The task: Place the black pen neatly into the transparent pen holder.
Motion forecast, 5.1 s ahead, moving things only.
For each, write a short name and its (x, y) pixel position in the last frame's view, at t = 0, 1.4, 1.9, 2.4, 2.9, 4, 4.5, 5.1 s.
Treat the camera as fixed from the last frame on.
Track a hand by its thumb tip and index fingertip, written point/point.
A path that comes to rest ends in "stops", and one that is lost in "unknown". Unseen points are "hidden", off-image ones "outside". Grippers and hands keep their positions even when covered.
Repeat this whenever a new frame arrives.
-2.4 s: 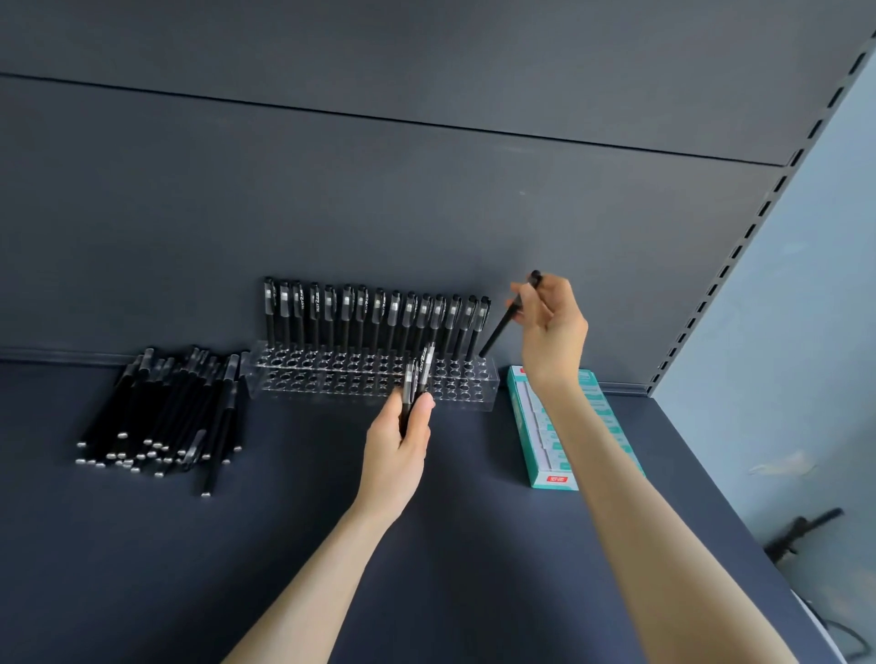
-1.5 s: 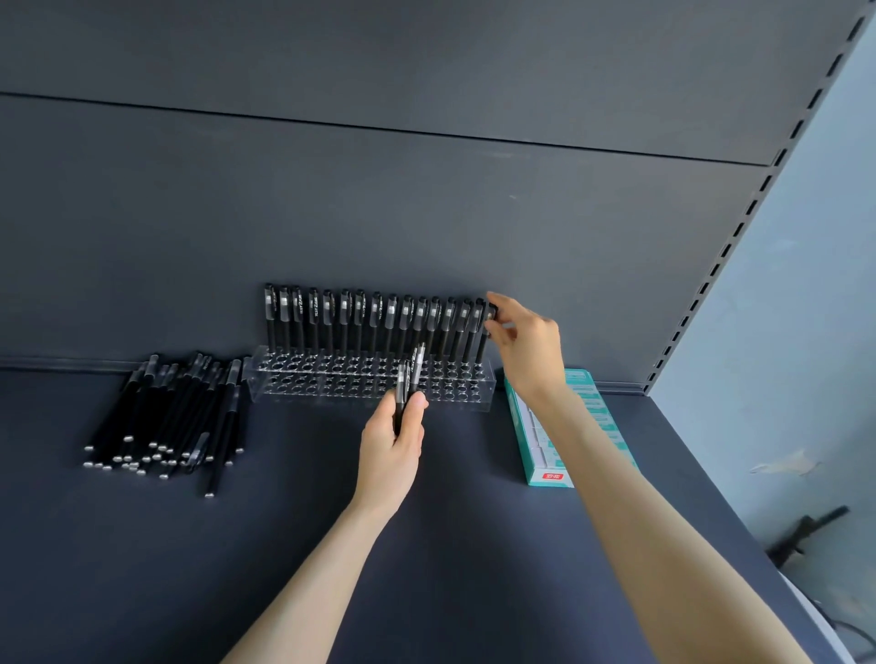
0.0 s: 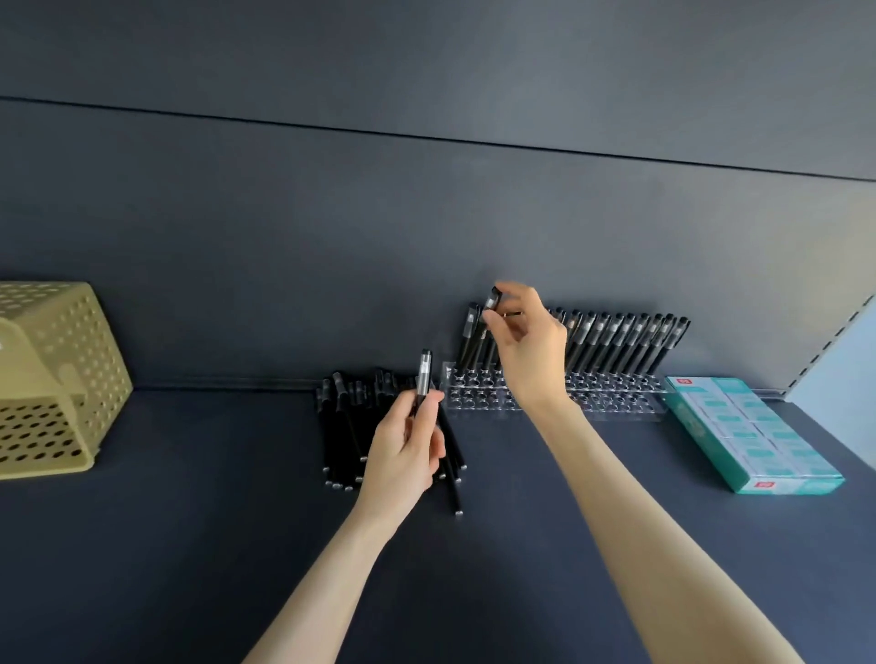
black gel pen: (482, 326) (467, 340) stops
black gel pen: (422, 385) (490, 362) (505, 322) (483, 344) stops
black gel pen: hidden hidden hidden hidden hidden (422, 392) (439, 390) (558, 460)
black gel pen: hidden hidden hidden hidden hidden (329, 406) (346, 376) (544, 371)
black gel pen: hidden hidden hidden hidden hidden (321, 401) (335, 375) (514, 367)
left hand: (434, 394)/(450, 400) (485, 405)/(482, 397) (468, 383)/(446, 360) (467, 382)/(449, 364) (432, 394)/(417, 374) (339, 411)/(323, 421) (343, 388)/(344, 401) (545, 384)/(533, 409)
right hand: (490, 311)/(495, 287) (491, 349)/(501, 314) (512, 308)/(519, 278) (487, 333)/(489, 313) (486, 352)/(489, 336) (430, 406)/(430, 405) (447, 402)/(437, 405) (542, 426)/(538, 428)

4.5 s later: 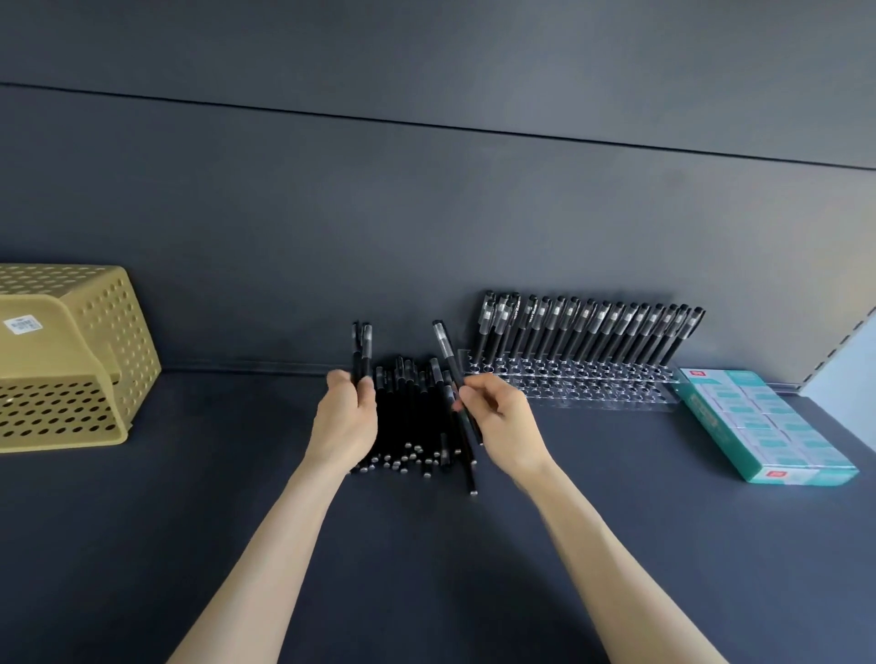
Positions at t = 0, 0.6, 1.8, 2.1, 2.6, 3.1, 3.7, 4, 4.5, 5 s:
black gel pen: (456, 375) (566, 443) (513, 330) stops
black gel pen: (367, 359) (535, 350) (482, 363) (490, 363) (540, 364) (568, 306) (528, 332) stops
black gel pen: (356, 359) (523, 350) (471, 361) (478, 362) (514, 369) (483, 371) (484, 369) (494, 365) (536, 363) (567, 308)
left hand: (363, 371)/(363, 384) (561, 368)/(548, 392) (493, 375)/(515, 385) (501, 379)/(515, 390) (537, 395)/(547, 403) (503, 385)/(512, 396) (503, 381)/(513, 394) (511, 384)/(517, 398) (529, 402)/(542, 400) (505, 366)/(457, 340)
right hand: (464, 387)/(454, 389) (557, 410)/(553, 411) (524, 317)/(525, 287) (529, 323)/(531, 302) (557, 347)/(561, 328) (579, 289)/(593, 262) (537, 318)/(538, 293) (545, 322)/(547, 302) (547, 353)/(555, 321) (581, 289)/(591, 263)

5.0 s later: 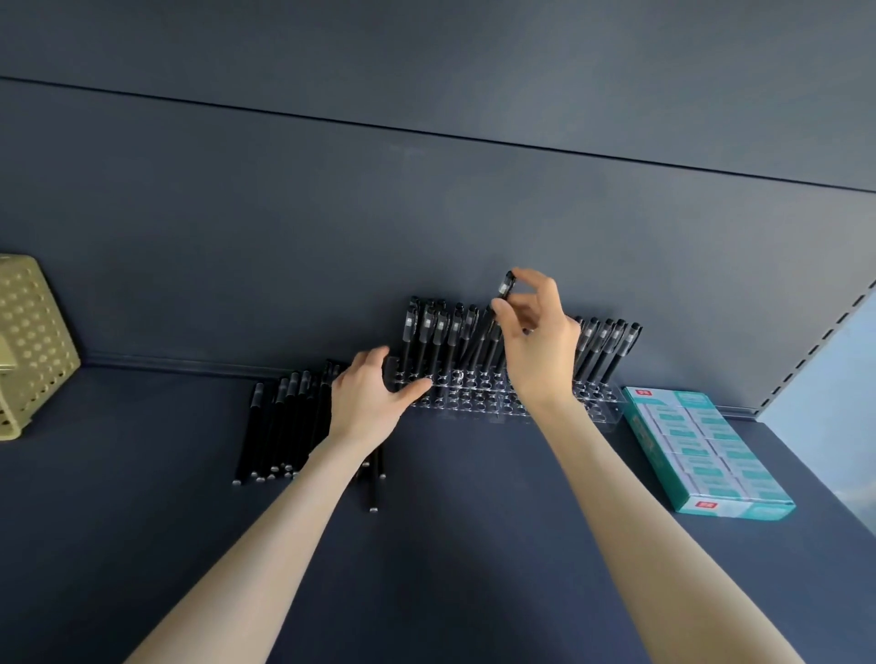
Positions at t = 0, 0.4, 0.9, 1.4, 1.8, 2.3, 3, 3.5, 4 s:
black gel pen: (490, 318) (468, 342) stops
black gel pen: hidden hidden hidden hidden hidden (344, 385) (385, 401) (536, 430) (520, 322)
black gel pen: hidden hidden hidden hidden hidden (264, 418) (318, 367) (457, 399) (448, 387)
black gel pen: hidden hidden hidden hidden hidden (258, 445) (309, 410) (443, 438) (434, 395)
left hand: (427, 376)/(385, 346) (422, 376)/(392, 358) (417, 373)/(387, 351) (294, 413)/(255, 402) (295, 408)/(257, 389) (280, 403)/(267, 414) (361, 357)/(336, 382) (471, 387)/(480, 404) (455, 396)/(462, 409)
right hand: (500, 299)/(511, 271) (474, 328)/(479, 301) (476, 340)/(481, 309) (369, 403)/(374, 397) (351, 403)/(376, 391) (351, 394)/(367, 384) (395, 414)/(384, 400) (513, 411)/(517, 411) (510, 325)/(540, 272)

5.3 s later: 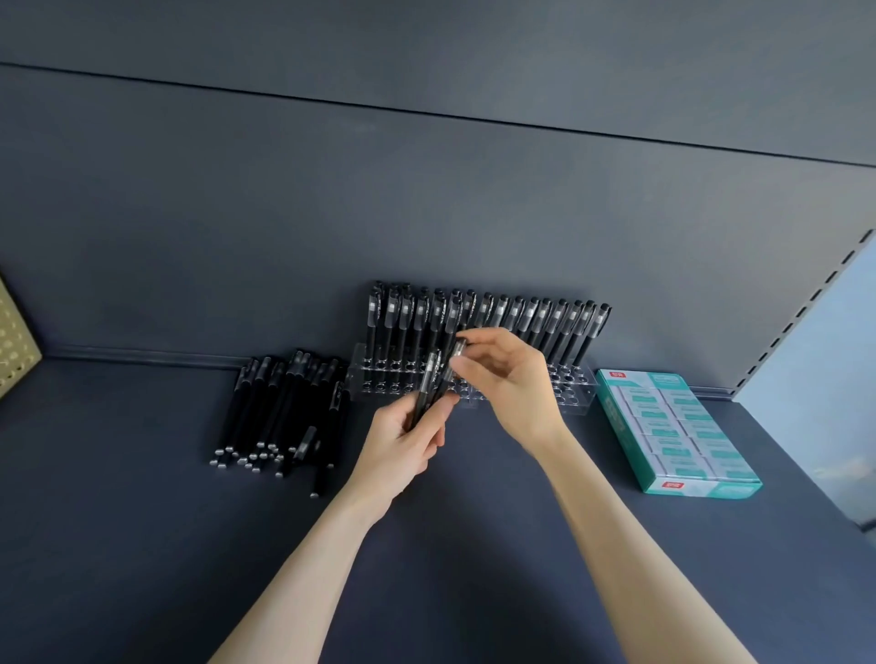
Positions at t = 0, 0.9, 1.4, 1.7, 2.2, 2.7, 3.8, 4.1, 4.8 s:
black gel pen: (446, 372) (485, 310) (465, 332) stops
black gel pen: (426, 385) (414, 376) (415, 372) (437, 374) (462, 379) (504, 313) (480, 334) stops
left hand: (451, 396)/(451, 410) (425, 384)/(440, 395) (426, 384)/(436, 397) (441, 391)/(453, 400) (460, 420)/(457, 406) (410, 367)/(348, 337) (393, 367)/(357, 344) (304, 396)/(284, 383) (255, 392)/(237, 398)
right hand: (452, 359)/(455, 337) (491, 295)/(500, 266) (469, 324)/(470, 298) (462, 334)/(470, 321) (462, 361)/(471, 325) (512, 293)/(528, 268) (491, 326)/(494, 308) (422, 361)/(417, 357) (326, 393)/(351, 388)

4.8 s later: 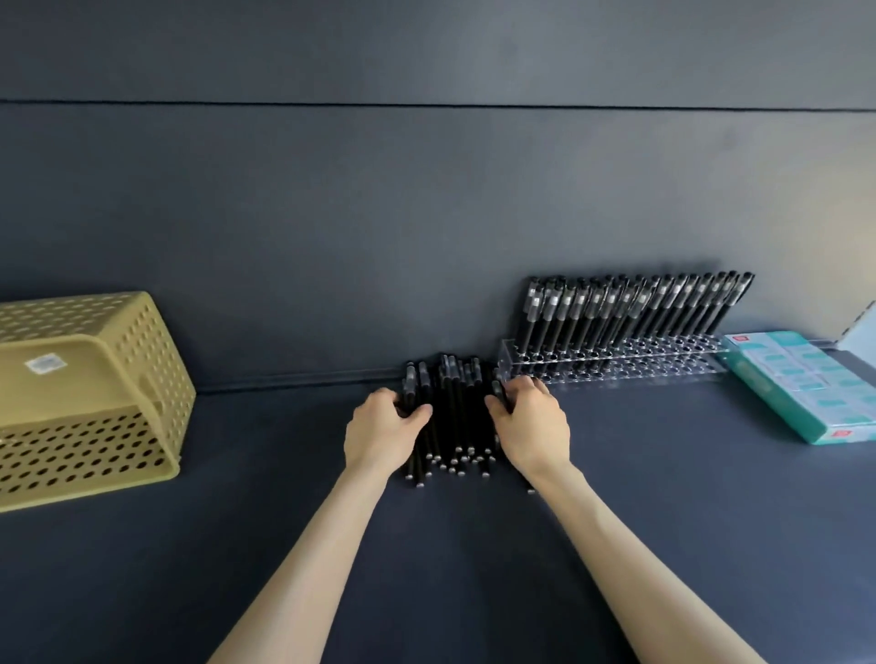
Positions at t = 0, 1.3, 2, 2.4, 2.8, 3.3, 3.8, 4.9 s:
black gel pen: (505, 407) (697, 373) (686, 292) (649, 313) stops
black gel pen: (424, 407) (635, 383) (625, 359) (615, 361) (630, 362) (677, 349) (693, 287) (663, 315)
black gel pen: (411, 407) (624, 385) (613, 365) (604, 366) (617, 366) (644, 362) (622, 355) (678, 352)
left hand: (428, 400)/(403, 408) (691, 417)/(678, 426) (650, 373)/(647, 382) (645, 370)/(631, 387) (662, 373)/(641, 397) (675, 377)/(688, 387) (646, 369)/(664, 379) (672, 391)/(674, 379)
right hand: (492, 391)/(507, 384) (706, 345)/(705, 352) (694, 274)/(703, 246) (657, 299)/(655, 275) (677, 308)/(681, 295) (692, 343)/(696, 313) (708, 268)/(717, 240) (703, 329)/(721, 313)

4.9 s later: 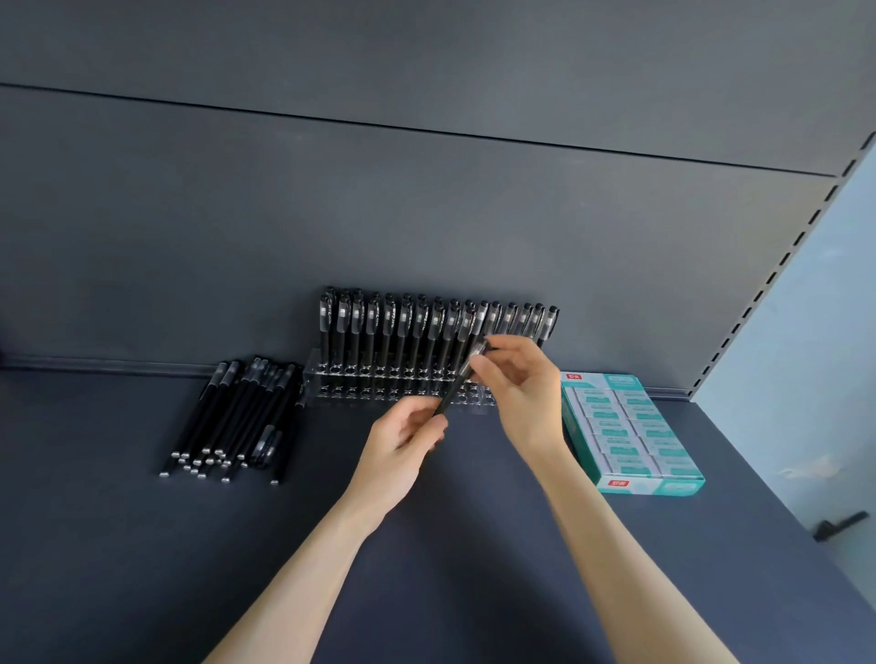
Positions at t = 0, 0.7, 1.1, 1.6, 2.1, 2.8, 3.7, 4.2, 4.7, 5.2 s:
black gel pen: (460, 378) (486, 324) (478, 337) stops
black gel pen: hidden hidden hidden hidden hidden hidden (305, 407) (503, 387) (525, 320) (493, 339)
pair of black gel pens: hidden hidden hidden hidden hidden hidden (240, 366) (450, 411) (449, 383) (436, 377)
left hand: (441, 416)/(446, 405) (375, 368)/(313, 346) (373, 368)/(310, 346) (375, 369)/(311, 346) (293, 387)/(276, 373) (216, 403)/(203, 390) (237, 373)/(249, 379) (483, 441)/(463, 460) (459, 390)/(449, 416) (441, 389)/(456, 402)
right hand: (473, 356)/(483, 340) (499, 297)/(502, 284) (486, 316)/(487, 299) (485, 323)/(484, 307) (418, 354)/(412, 348) (261, 403)/(293, 389) (313, 370)/(310, 355) (511, 371)/(525, 332) (535, 303)/(543, 280) (500, 321)/(501, 297)

